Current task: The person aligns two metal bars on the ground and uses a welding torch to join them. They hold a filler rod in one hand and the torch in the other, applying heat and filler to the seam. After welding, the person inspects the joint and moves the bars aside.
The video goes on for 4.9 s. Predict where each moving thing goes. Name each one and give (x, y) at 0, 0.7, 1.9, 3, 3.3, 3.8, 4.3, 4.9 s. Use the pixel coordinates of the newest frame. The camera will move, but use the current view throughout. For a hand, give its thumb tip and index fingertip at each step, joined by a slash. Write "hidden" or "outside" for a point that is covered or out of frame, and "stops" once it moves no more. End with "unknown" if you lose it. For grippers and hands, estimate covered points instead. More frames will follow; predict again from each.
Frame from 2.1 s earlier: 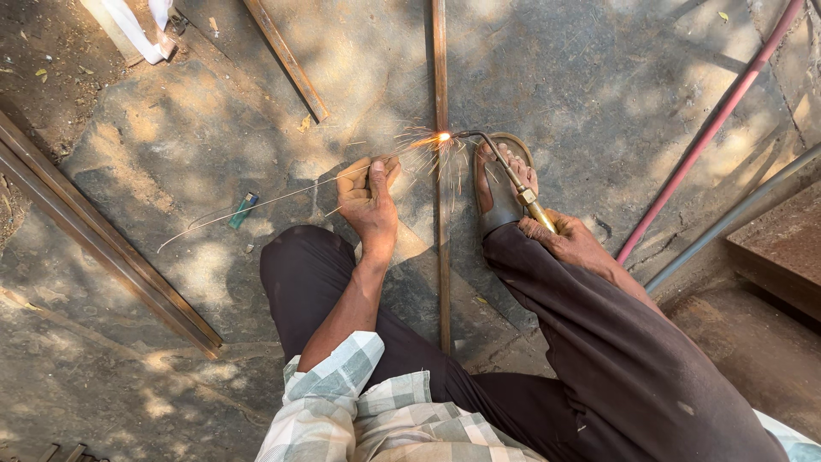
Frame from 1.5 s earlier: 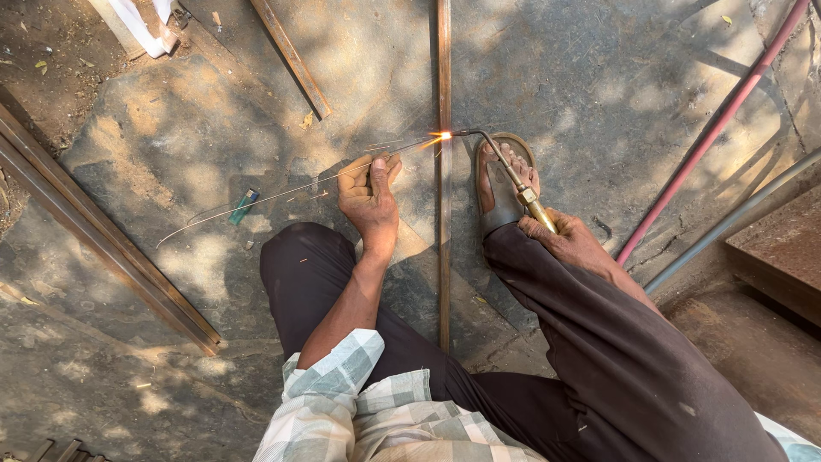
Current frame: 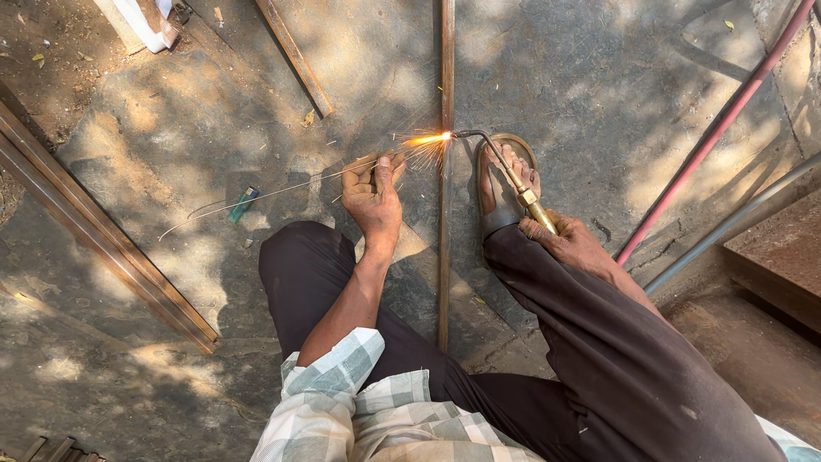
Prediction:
brass gas welding torch: (521, 189) (521, 189) (522, 189) (531, 176) (606, 150) (541, 178) (522, 185) (518, 189)
thin filler rod: (298, 186) (297, 185) (299, 181) (334, 168) (425, 163) (367, 164) (292, 165) (287, 171)
left hand: (384, 160)/(377, 155) (384, 160)/(378, 154) (388, 158)/(382, 151) (404, 183)/(401, 179) (459, 194)/(438, 192) (428, 183)/(422, 184) (370, 153)/(365, 143) (375, 152)/(367, 141)
right hand: (526, 222)/(524, 232) (526, 223)/(520, 231) (525, 224)/(525, 237) (533, 218)/(536, 223) (576, 195)/(582, 206) (539, 219)/(539, 230) (526, 219)/(519, 231) (522, 224)/(520, 232)

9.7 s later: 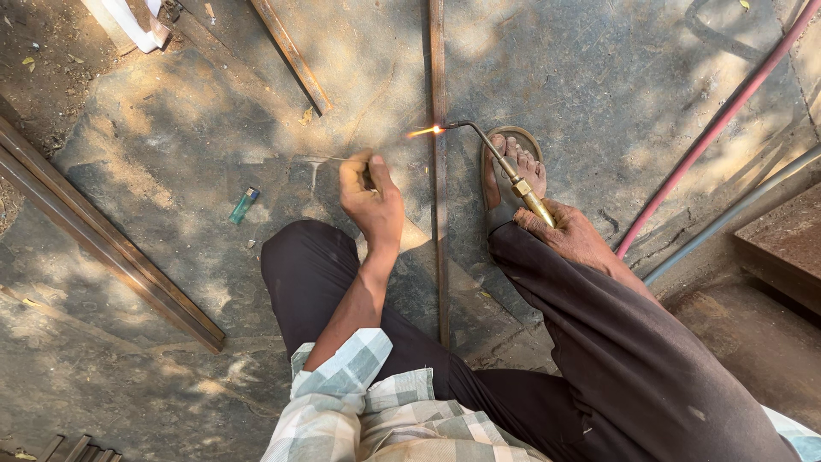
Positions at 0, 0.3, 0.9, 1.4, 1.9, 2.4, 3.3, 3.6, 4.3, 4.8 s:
brass gas welding torch: (516, 180) (538, 159) (600, 147) (557, 156) (519, 172) (513, 174) stops
thin filler rod: (314, 159) (342, 169) (380, 183) (390, 174) (361, 172) (293, 202) (303, 192) stops
left hand: (377, 162)/(374, 156) (449, 198)/(424, 195) (440, 192)/(427, 196) (443, 189)/(430, 189) (403, 185)/(413, 177) (352, 163)/(346, 157) (366, 162)/(359, 158) stops
right hand: (518, 216)/(523, 213) (535, 208)/(537, 207) (573, 194)/(573, 196) (548, 204)/(545, 209) (523, 210)/(518, 219) (519, 209)/(523, 227) (515, 206)/(518, 226) stops

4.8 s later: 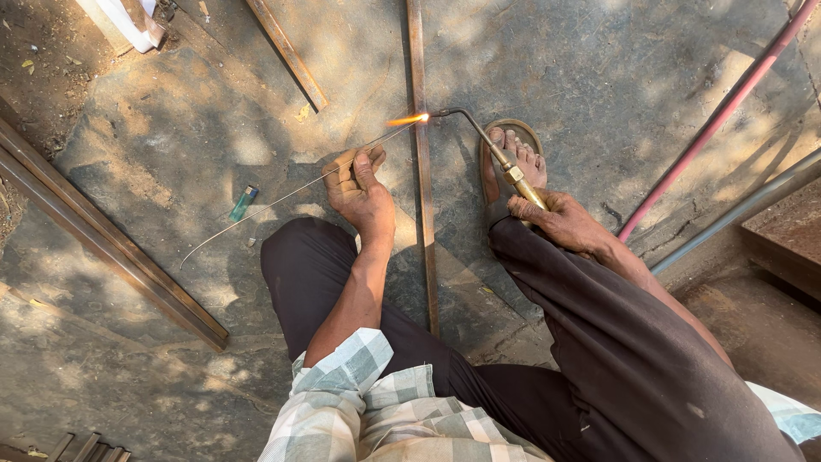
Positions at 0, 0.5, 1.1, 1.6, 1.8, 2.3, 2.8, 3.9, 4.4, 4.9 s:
brass gas welding torch: (507, 167) (507, 167) (507, 168) (506, 167) (507, 168) (507, 167) (504, 166) (505, 167) (636, 132) (630, 116)
thin filler rod: (295, 193) (296, 190) (298, 188) (299, 188) (300, 187) (299, 188) (300, 188) (302, 187) (287, 119) hidden
left hand: (363, 157)/(356, 152) (364, 156)/(358, 150) (366, 154)/(362, 147) (365, 155)/(360, 148) (366, 154)/(362, 148) (368, 153)/(361, 149) (368, 152)/(361, 146) (364, 150)/(357, 145) (275, 139)/(281, 133) (251, 109)/(265, 98)
right hand: (515, 204)/(516, 219) (514, 204)/(520, 219) (515, 204)/(520, 218) (512, 204)/(520, 218) (513, 205)/(518, 218) (513, 204)/(519, 214) (510, 203)/(518, 210) (510, 206)/(520, 210) (588, 169)/(619, 151) (603, 139)/(605, 153)

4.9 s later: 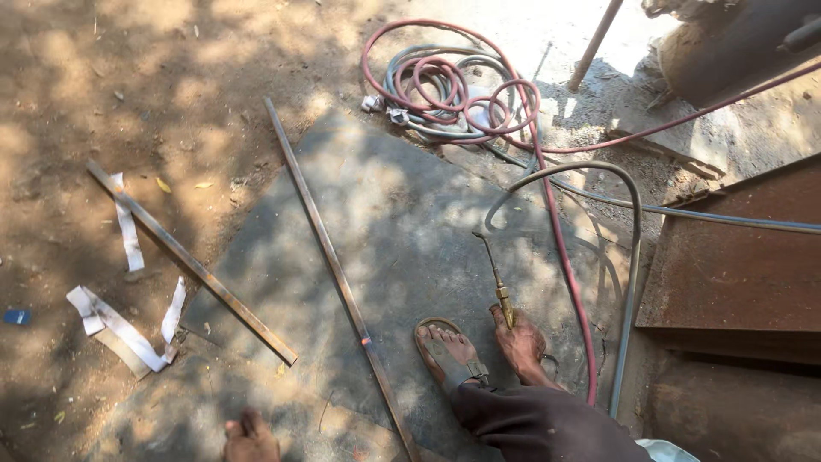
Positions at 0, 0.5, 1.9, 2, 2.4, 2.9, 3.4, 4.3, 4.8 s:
brass gas welding torch: (500, 289) (496, 289) (481, 295) stops
long square metal bar: (364, 339) (362, 340) (302, 190) (301, 208) (309, 213) (252, 162) (266, 167) (310, 213) (286, 187)
left hand: (231, 398)/(242, 386) (414, 425)/(389, 417) (329, 300)/(339, 282) (336, 337)/(353, 324) (370, 312)/(393, 298) (338, 328)/(370, 347) (367, 335)/(381, 354) (383, 303)/(390, 303) (391, 344)/(390, 337)
right hand: (495, 309)/(508, 317) (488, 307)/(500, 312) (379, 275)/(347, 285) (359, 273)/(334, 267) (366, 255)/(329, 261) (331, 275)/(324, 303) (339, 283)/(341, 315) (357, 233)/(327, 247) (355, 287)/(358, 313)

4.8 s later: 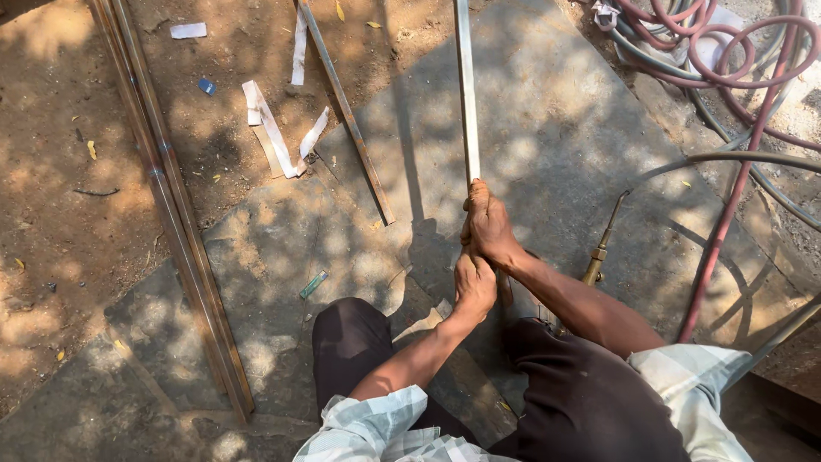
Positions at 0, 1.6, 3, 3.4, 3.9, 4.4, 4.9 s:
bundle of long metal bars: (160, 167) (133, 282) (214, 200) (310, 118) (275, 162) (296, 158) (302, 127)
short square metal bar: (341, 100) (341, 100) (341, 100) (341, 100) (362, 138) (367, 138) (364, 117)
left hand: (483, 253)/(484, 247) (209, 342)/(177, 358) (333, 447)/(292, 437) (268, 349)/(242, 324) (197, 296)/(175, 268) (251, 298)/(222, 275) (210, 295)/(208, 269)
right hand: (480, 184)/(469, 209) (617, 239)/(726, 144) (254, 363)/(250, 358) (246, 236)/(244, 237) (341, 231)/(371, 218) (352, 198)/(369, 189) (383, 227)/(399, 223)

